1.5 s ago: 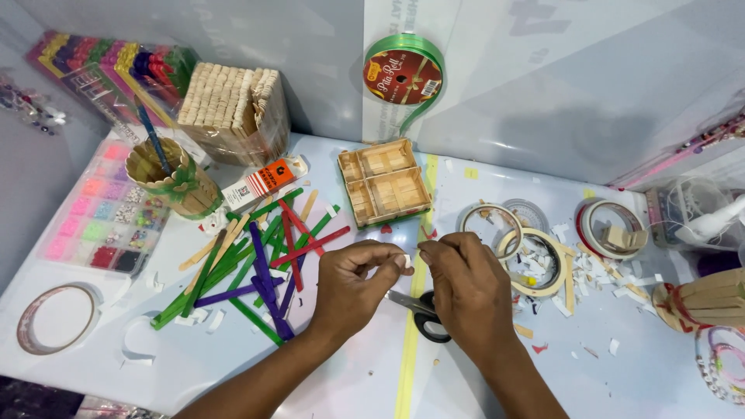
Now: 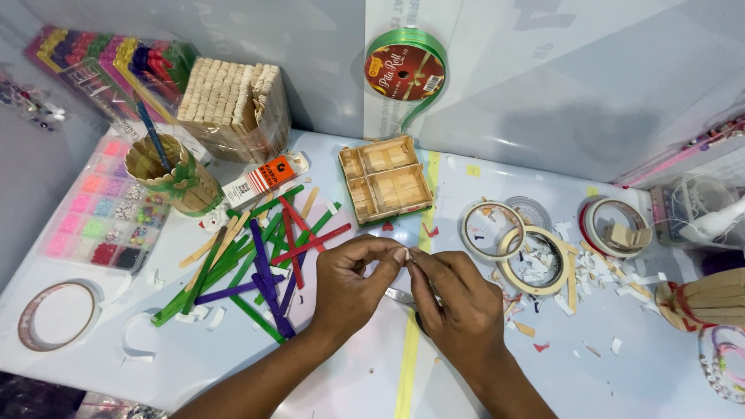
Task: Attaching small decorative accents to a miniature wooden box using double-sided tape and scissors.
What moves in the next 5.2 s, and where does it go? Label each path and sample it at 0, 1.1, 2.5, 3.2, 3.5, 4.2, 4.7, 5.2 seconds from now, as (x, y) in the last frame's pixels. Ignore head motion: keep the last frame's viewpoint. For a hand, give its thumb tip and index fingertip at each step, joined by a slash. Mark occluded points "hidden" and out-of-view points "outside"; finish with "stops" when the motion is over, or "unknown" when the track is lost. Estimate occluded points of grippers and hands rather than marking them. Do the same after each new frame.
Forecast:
small red heart cutout: (407, 255) (409, 254) (413, 255) (415, 262) (413, 265) (406, 250) (392, 236) (409, 251)
left hand: (403, 254)/(406, 251) (404, 253)/(409, 251) (409, 255)/(411, 252) (402, 250)/(419, 250) (411, 262)/(421, 256) (397, 244)/(406, 242) (383, 226)/(393, 224) (405, 247)/(415, 242)
right hand: (412, 263)/(414, 252) (420, 262)/(418, 248) (425, 259)/(422, 251) (425, 264)/(428, 263) (422, 267)/(425, 267) (422, 271)/(426, 273) (415, 260)/(420, 247) (412, 259)/(413, 254)

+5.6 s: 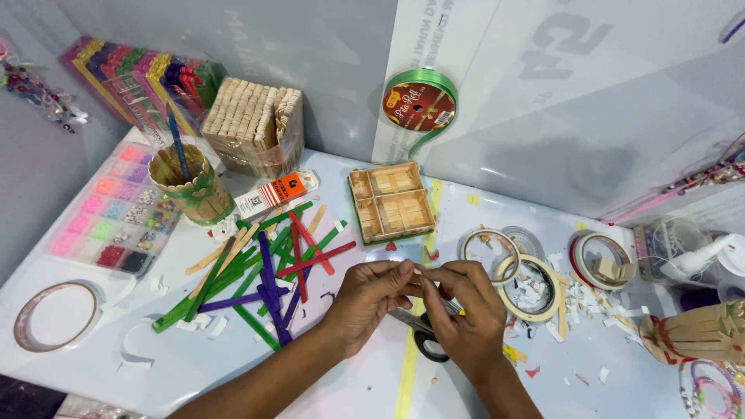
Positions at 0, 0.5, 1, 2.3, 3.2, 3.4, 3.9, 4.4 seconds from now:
miniature wooden box with green trim: (392, 203) (390, 202) (398, 213) (381, 219) (374, 217) stops
small red heart cutout: (417, 271) (443, 258) (429, 262) (378, 224) stops
left hand: (412, 266)/(424, 270) (372, 250)/(372, 230) (375, 227)/(374, 223) (362, 211)/(363, 230) (362, 219)/(365, 223) (363, 223)/(365, 220) stops
right hand: (426, 277)/(428, 272) (453, 266)/(451, 264) (439, 265)/(439, 268) (390, 216)/(392, 221) (380, 213)/(385, 219) (377, 213)/(385, 217) (380, 213)/(387, 219) (383, 215)/(392, 224)

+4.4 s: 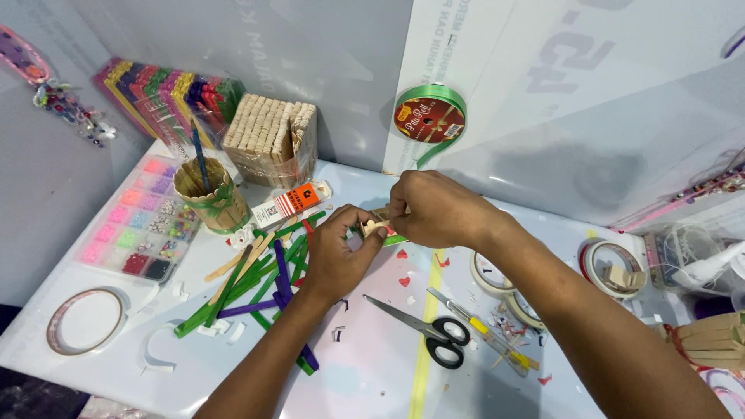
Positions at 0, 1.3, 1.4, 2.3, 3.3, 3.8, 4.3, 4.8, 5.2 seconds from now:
right hand: (396, 223)/(405, 232) (404, 222)/(397, 218) (403, 223)/(398, 219) (402, 224)/(397, 226) (397, 236)/(403, 237) (399, 237)/(404, 238) (399, 240)/(406, 243) (398, 245)/(404, 244) (394, 245)/(407, 242)

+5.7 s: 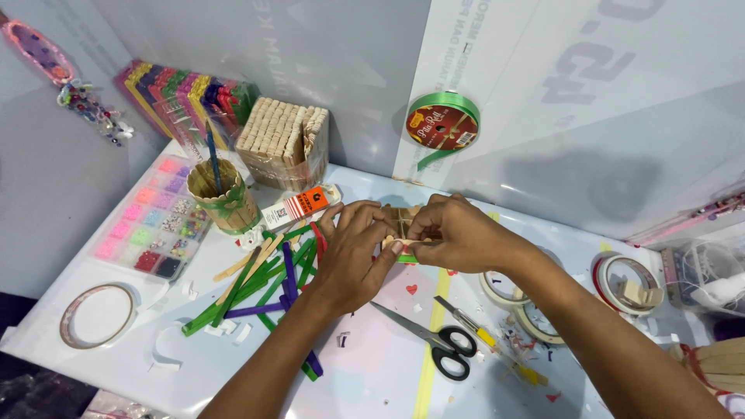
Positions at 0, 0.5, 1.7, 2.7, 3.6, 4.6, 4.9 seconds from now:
miniature wooden box with green trim: (400, 230) (403, 232) (418, 227) (434, 233) (432, 238) (423, 224) (424, 235)
small red heart cutout: hidden hidden (396, 241) (396, 250) (396, 257) hidden hidden
left hand: (399, 240)/(394, 245) (402, 251)/(394, 246) (393, 240)/(386, 239) (390, 247)/(390, 241) (395, 258)/(386, 252) (397, 250)/(385, 208) (398, 251)/(387, 196)
right hand: (412, 255)/(417, 255) (415, 254)/(419, 255) (459, 204)/(447, 192) (470, 243)/(465, 228) (471, 246)/(463, 234) (448, 261)/(445, 260) (460, 273)/(460, 272)

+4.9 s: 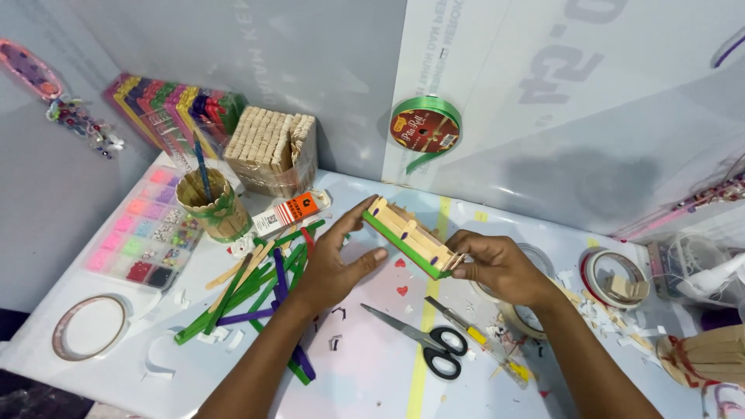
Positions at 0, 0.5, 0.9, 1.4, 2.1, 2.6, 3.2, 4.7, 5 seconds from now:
miniature wooden box with green trim: (410, 236) (394, 233) (376, 221) (393, 225) (393, 226) (392, 229) (384, 226) stops
small red heart cutout: hidden (396, 254) (358, 226) (379, 234) (368, 233) (377, 255) (378, 253) hidden hidden
left hand: (384, 252)/(373, 198) (410, 278)/(347, 188) (367, 242)/(337, 197) (393, 251)/(349, 194) (355, 219)/(350, 207) (358, 225)/(343, 210) (355, 223)/(333, 206) (361, 225)/(337, 200) (361, 226)/(339, 199)
right hand: (447, 272)/(446, 271) (418, 270)/(409, 252) (451, 205)/(439, 197) (421, 211)/(412, 221) (414, 215)/(413, 214) (429, 223)/(433, 211) (410, 254)/(411, 249) (387, 261)/(388, 250) (390, 264)/(389, 256)

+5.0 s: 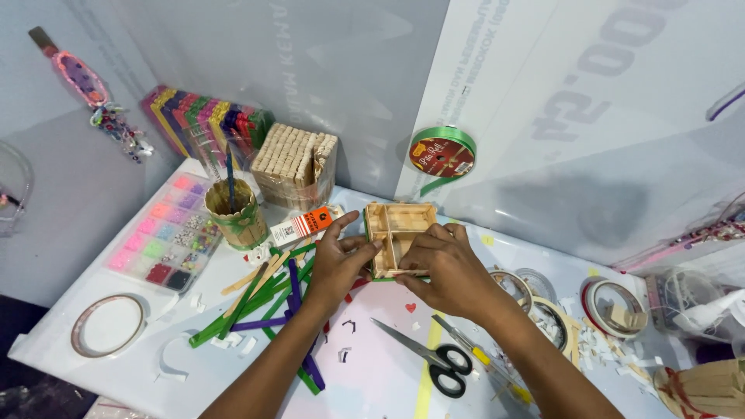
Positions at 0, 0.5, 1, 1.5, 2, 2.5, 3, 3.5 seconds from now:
right hand: (403, 280)/(403, 272) (409, 289)/(407, 278) (467, 260)/(462, 249) (463, 260)/(461, 248) (459, 260)/(457, 250) (458, 259)/(457, 249) (458, 258)/(457, 248) (425, 275)/(424, 256)

